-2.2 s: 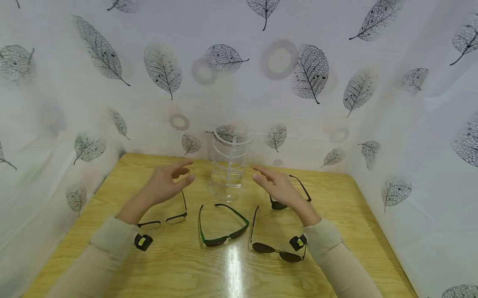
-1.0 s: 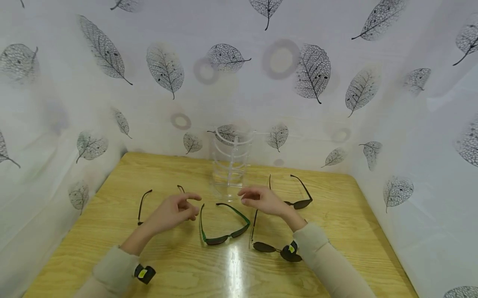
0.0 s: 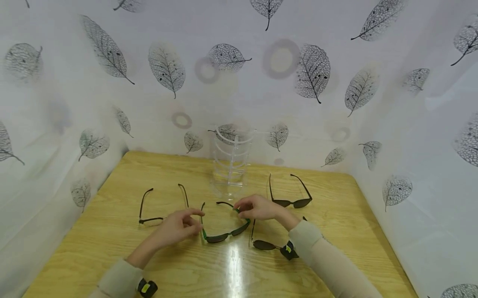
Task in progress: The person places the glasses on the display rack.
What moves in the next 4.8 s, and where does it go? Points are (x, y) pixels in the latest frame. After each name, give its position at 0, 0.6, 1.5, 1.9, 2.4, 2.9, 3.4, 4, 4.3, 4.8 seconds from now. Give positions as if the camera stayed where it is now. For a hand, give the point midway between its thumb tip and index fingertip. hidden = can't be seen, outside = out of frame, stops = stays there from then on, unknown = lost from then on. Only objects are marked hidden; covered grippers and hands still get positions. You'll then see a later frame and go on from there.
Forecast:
green-framed sunglasses: (229, 233) (229, 234) (227, 229) (226, 224) (226, 219) (227, 214) (228, 210) (230, 205) (232, 203) (232, 198)
left hand: (203, 221) (207, 227) (204, 221) (202, 214) (204, 206) (207, 199) (209, 194) (212, 190) (213, 188) (213, 184)
right hand: (236, 213) (236, 214) (237, 208) (237, 205) (239, 201) (242, 198) (244, 195) (246, 192) (247, 189) (247, 186)

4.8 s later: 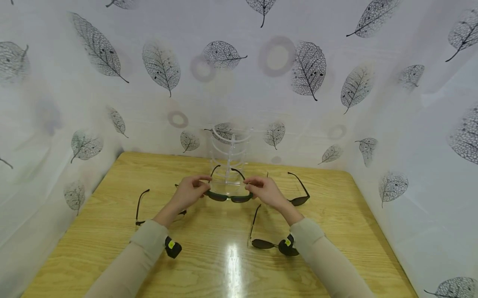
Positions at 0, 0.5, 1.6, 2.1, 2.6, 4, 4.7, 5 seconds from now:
green-framed sunglasses: (229, 197) (229, 194) (229, 183) (228, 180) stops
left hand: (210, 183) (209, 180) (210, 172) stops
right hand: (245, 185) (244, 182) (245, 173) stops

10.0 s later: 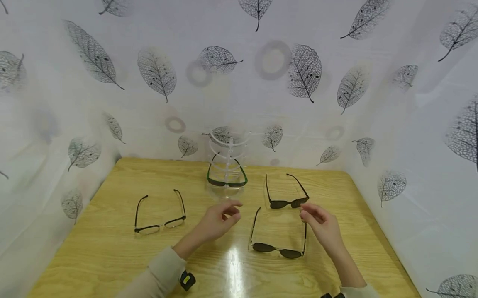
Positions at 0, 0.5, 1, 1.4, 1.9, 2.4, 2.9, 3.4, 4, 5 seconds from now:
metal-framed aviator sunglasses: (277, 249) (277, 249) (277, 248) (278, 249) (278, 249) (277, 245) (270, 232) (256, 218) (243, 205) (230, 186)
left hand: (242, 211) (253, 221) (256, 228) (259, 233) (259, 237) (258, 233) (249, 221) (234, 208) (220, 197) (207, 178)
right hand: (301, 209) (309, 231) (305, 241) (303, 246) (300, 247) (302, 241) (294, 228) (280, 213) (266, 197) (252, 178)

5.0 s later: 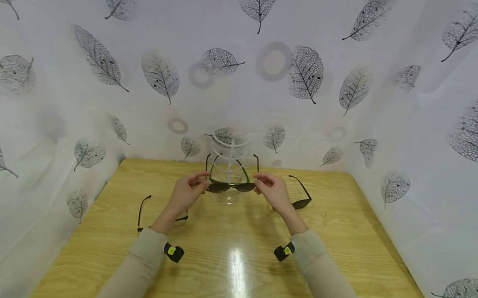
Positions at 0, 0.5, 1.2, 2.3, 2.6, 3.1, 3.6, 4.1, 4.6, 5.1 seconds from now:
metal-framed aviator sunglasses: (232, 186) (229, 180) (229, 174) stops
left hand: (210, 179) (208, 173) (207, 166) stops
right hand: (254, 179) (251, 175) (250, 171) stops

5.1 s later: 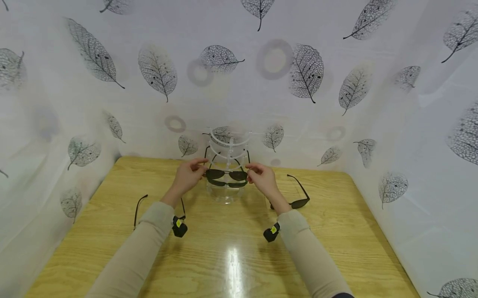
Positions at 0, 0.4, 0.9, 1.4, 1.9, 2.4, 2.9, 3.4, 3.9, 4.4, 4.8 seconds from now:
right hand: (247, 169) (247, 169) (247, 170) (247, 170) (247, 170) (247, 169) (258, 170) (284, 175) (304, 182) (313, 188) (312, 191)

